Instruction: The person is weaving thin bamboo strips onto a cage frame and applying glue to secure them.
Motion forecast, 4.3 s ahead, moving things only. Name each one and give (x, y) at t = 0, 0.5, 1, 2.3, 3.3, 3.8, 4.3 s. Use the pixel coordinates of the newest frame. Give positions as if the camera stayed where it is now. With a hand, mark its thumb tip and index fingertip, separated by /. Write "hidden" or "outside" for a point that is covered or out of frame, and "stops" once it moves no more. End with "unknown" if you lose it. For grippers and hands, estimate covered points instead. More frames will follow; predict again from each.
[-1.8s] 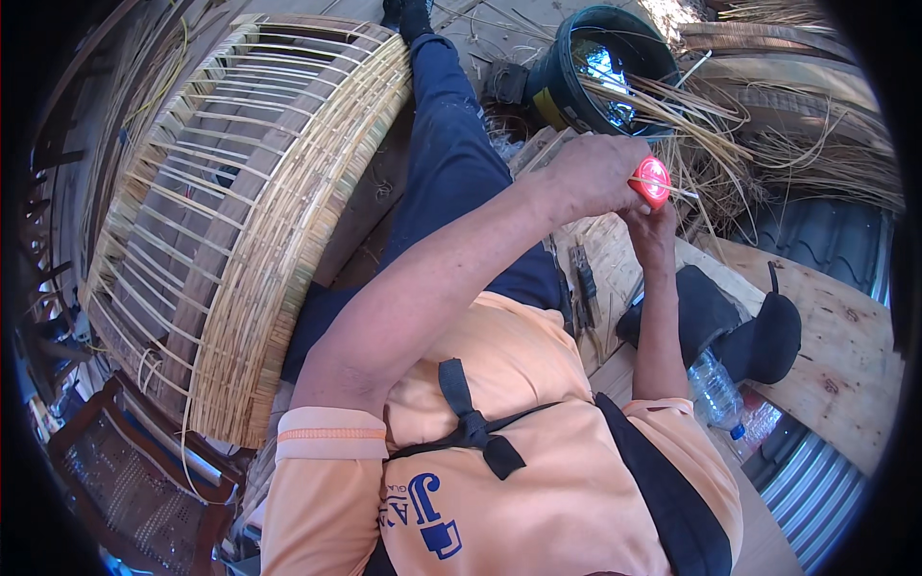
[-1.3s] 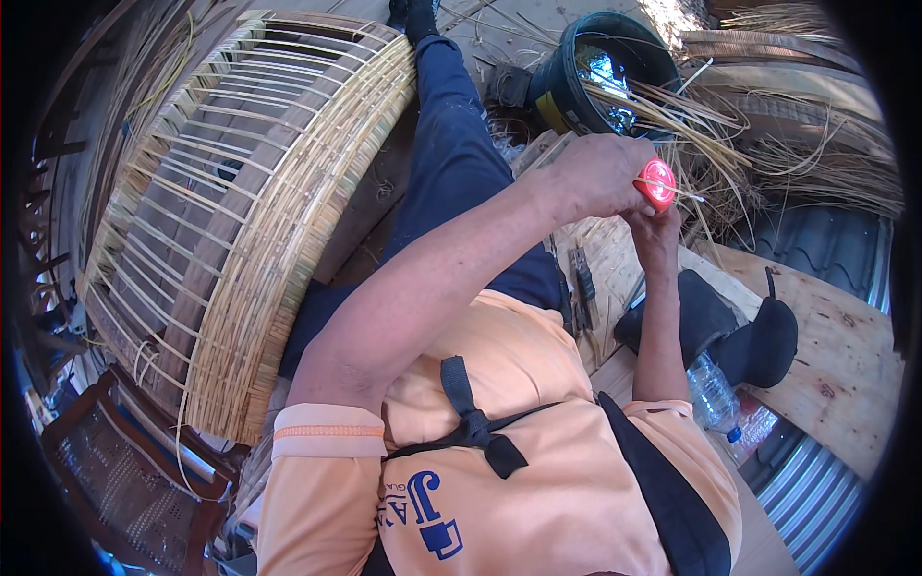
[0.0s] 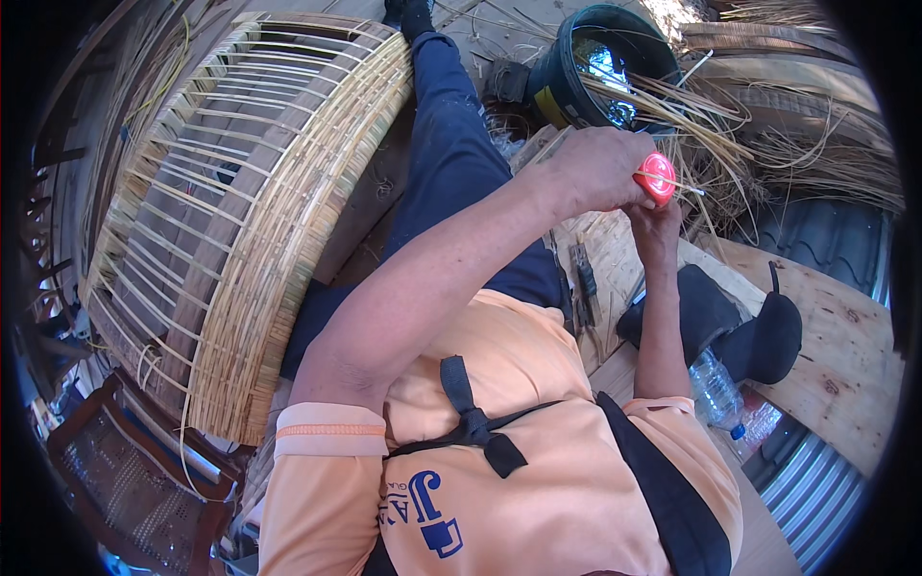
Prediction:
red glue squeeze bottle: (653, 180) (648, 173) (645, 171) (644, 182) (566, 158) (536, 167) (509, 214)
short glue-tipped bamboo stick: (670, 181) (665, 174) (659, 170) (658, 180) (526, 109) (473, 125) (489, 162)
left hand: (649, 208)/(641, 164) (643, 200)/(634, 155) (641, 198)/(628, 154) (640, 208)/(631, 163) (560, 143)/(553, 137) (512, 145)/(511, 146) (501, 167)/(493, 199)
right hand: (617, 199)/(628, 178) (614, 191)/(623, 172) (611, 191)/(618, 171) (612, 199)/(618, 182) (632, 241)/(630, 235) (562, 202)/(532, 197) (550, 208)/(519, 202)

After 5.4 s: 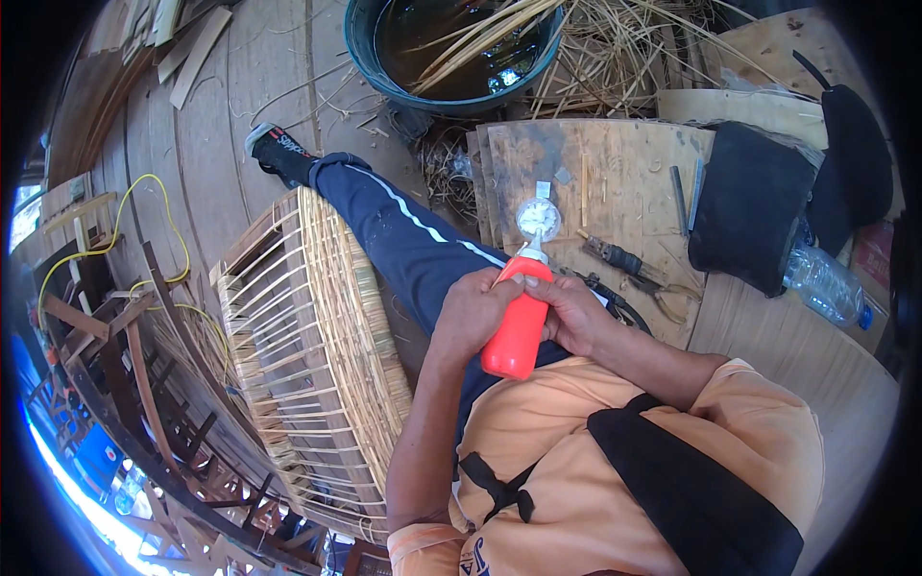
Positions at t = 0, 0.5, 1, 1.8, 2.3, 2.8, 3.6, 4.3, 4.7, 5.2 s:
red glue squeeze bottle: (519, 314) (507, 306) (511, 310) (511, 310) (510, 308) (494, 305) (508, 274) (487, 291) (357, 389) (372, 377)
short glue-tipped bamboo stick: (511, 259) (505, 258) (511, 256) (514, 254) (513, 253) (505, 264) (524, 282) (506, 313) hidden hidden
left hand: (514, 280)/(515, 287) (517, 267)/(514, 288) (522, 262)/(514, 286) (520, 260)/(510, 285) (519, 261)/(509, 283) (519, 282)/(502, 269) (517, 285)/(499, 248) (512, 302)/(453, 268) (346, 387)/(328, 375) (363, 379)/(362, 368)

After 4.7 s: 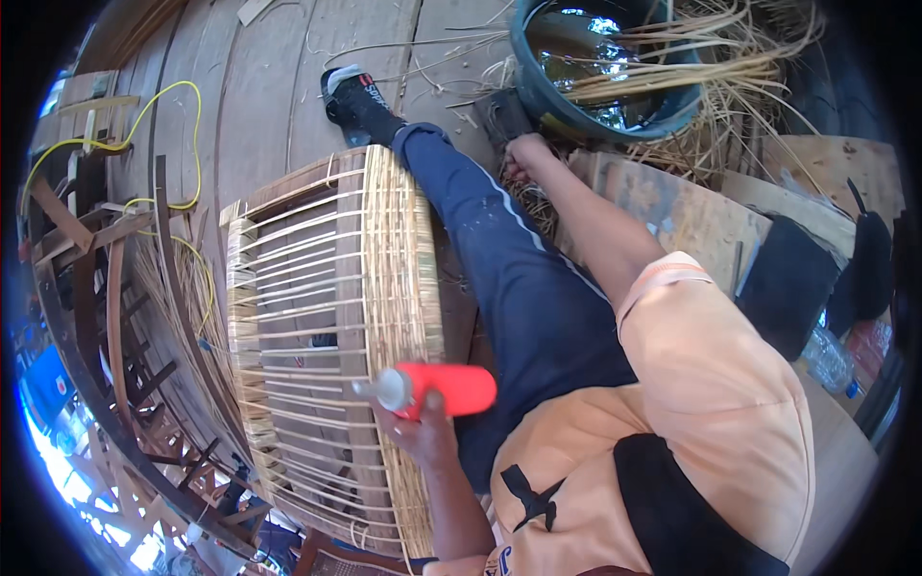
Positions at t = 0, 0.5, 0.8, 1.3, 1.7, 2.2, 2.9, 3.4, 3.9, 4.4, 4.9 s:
red glue squeeze bottle: (436, 390) (432, 377) (436, 381) (461, 427) (482, 439) (486, 446) (492, 443) stops
short glue-tipped bamboo stick: hidden hidden hidden (469, 436) (494, 452) (500, 461) (505, 454) (503, 454) (506, 457) (506, 455) (494, 451)
thin bamboo scrap strip: hidden hidden (524, 166) (516, 167) (480, 325) (475, 401) (493, 396) (473, 406) (487, 421) (498, 415) (497, 427)
left hand: (431, 387)/(393, 368) (429, 378)/(412, 364) (438, 379)/(406, 366) (481, 422)/(438, 407) (503, 442)/(459, 428) (514, 449)/(466, 436) (521, 446)/(476, 436) (518, 446)/(472, 436) (523, 447)/(478, 434) (523, 446)/(482, 429) (517, 454)/(483, 426)
right hand: (504, 154)/(503, 159) (507, 172)/(511, 179) (512, 188)/(512, 192) (516, 193)/(510, 184) (486, 345)/(488, 345) (477, 432)/(488, 428) (489, 429)/(496, 428) (482, 401)/(473, 392) (490, 419)/(481, 416) (496, 420)/(498, 417) (502, 429)/(494, 433)

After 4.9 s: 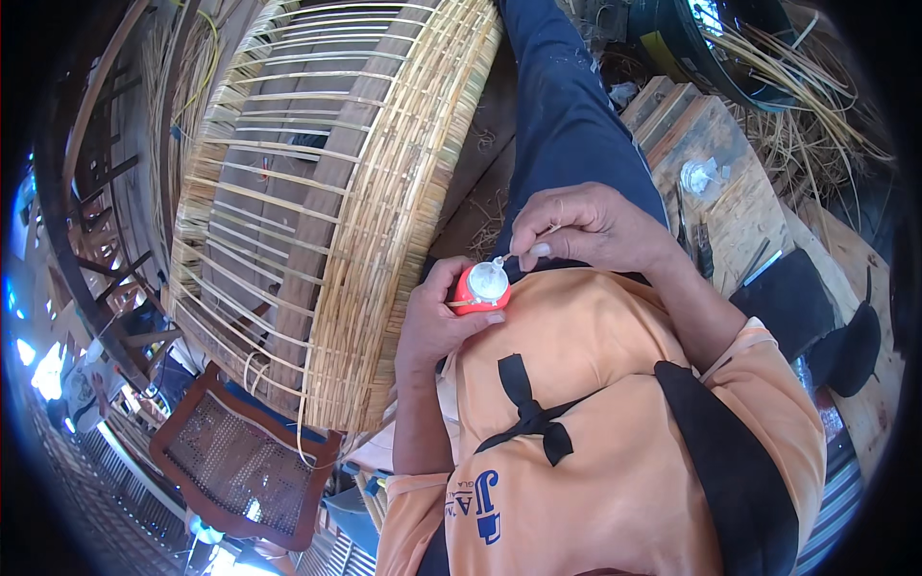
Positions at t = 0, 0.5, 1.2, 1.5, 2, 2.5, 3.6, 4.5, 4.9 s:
red glue squeeze bottle: (481, 289) (483, 295) (480, 307) (483, 309) (480, 308) (480, 300) (482, 297) (701, 148) (678, 141)
short glue-tipped bamboo stick: (474, 302) (475, 312) (480, 329) (481, 334) (477, 333) (469, 329) (483, 321) (713, 193) (675, 204)
thin bamboo scrap strip: (530, 242) (521, 232) (538, 262) (537, 250) (536, 263) (532, 245) (568, 164) hidden hidden
left hand: (503, 316)/(473, 267) (508, 323)/(476, 275) (508, 317)/(467, 284) (509, 319)/(468, 286) (509, 318)/(468, 286) (505, 320)/(474, 275) (502, 313)/(468, 269) (694, 178)/(718, 126) (659, 185)/(694, 141)
right hand: (536, 248)/(523, 250) (513, 260)/(523, 247) (538, 252)/(553, 255) (540, 242)/(550, 246) (538, 253)/(545, 254) (530, 256)/(536, 252) (610, 147)/(606, 147) (703, 122)/(691, 139) (708, 150)/(683, 165)

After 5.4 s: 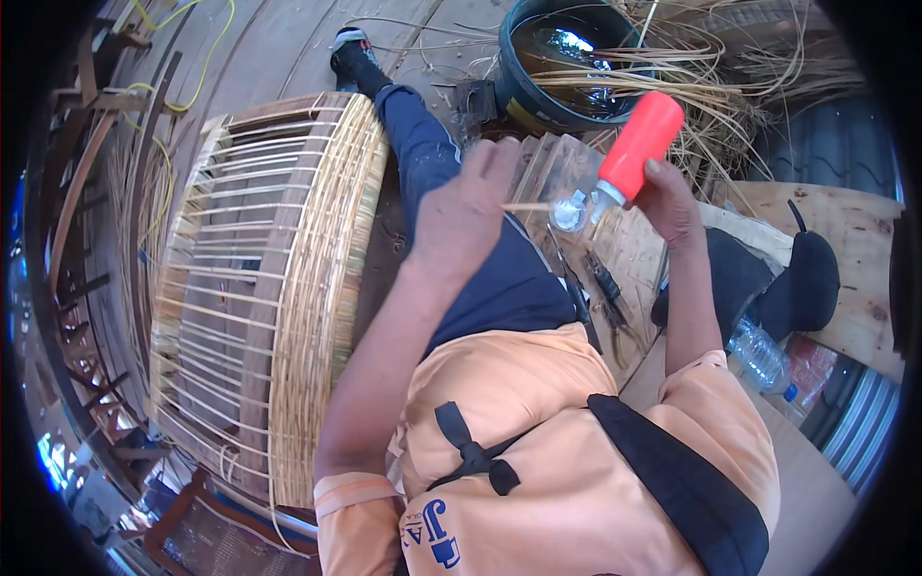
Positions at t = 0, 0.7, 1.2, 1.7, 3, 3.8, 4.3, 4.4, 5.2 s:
red glue squeeze bottle: (638, 148) (634, 174) (635, 175) stops
short glue-tipped bamboo stick: (534, 207) (642, 185) (644, 190) (643, 188) (641, 189) (652, 187) (639, 174) (638, 174) (646, 181)
left hand: (504, 192)/(521, 151) (632, 211)/(611, 166) (639, 215)/(614, 164) (641, 229)/(621, 167) (643, 221)/(617, 172) (645, 228)/(619, 173) (649, 218)/(618, 168) stops
right hand: (650, 163)/(625, 157) (608, 207)/(609, 177) (612, 201)/(612, 178) (614, 205)/(616, 175) (617, 203)/(619, 176) (621, 201)/(629, 163) (613, 208)/(616, 179) (610, 210)/(613, 183) (615, 197)/(618, 175)

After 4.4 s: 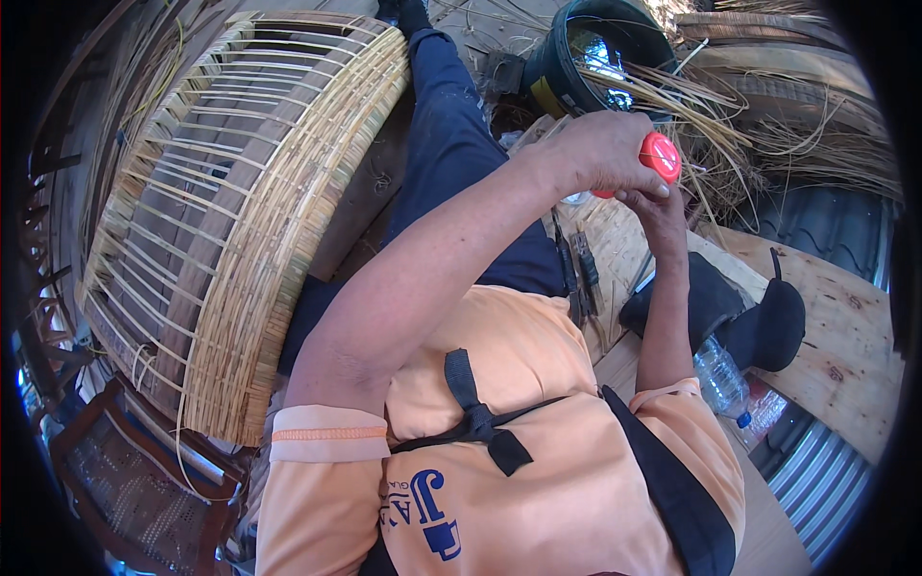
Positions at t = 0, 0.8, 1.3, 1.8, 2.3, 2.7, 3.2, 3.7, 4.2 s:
short glue-tipped bamboo stick: (660, 158) (665, 167) (662, 158) (665, 161) (664, 154) (655, 159) (641, 172) stops
left hand: (663, 197)/(638, 149) (665, 202)/(643, 153) (657, 184)/(636, 145) (661, 193)/(639, 148) (649, 187)/(638, 145) (641, 180)/(634, 139) (620, 178)/(611, 155) (621, 171)/(616, 151) (619, 184)/(614, 156)
right hand: (619, 190)/(627, 167) (625, 182)/(632, 164) (619, 186)/(622, 167) (640, 184)/(644, 160) (639, 180)/(647, 154) (625, 181)/(632, 158) (618, 184)/(623, 164) (624, 177)/(631, 158) (618, 179)/(622, 160)

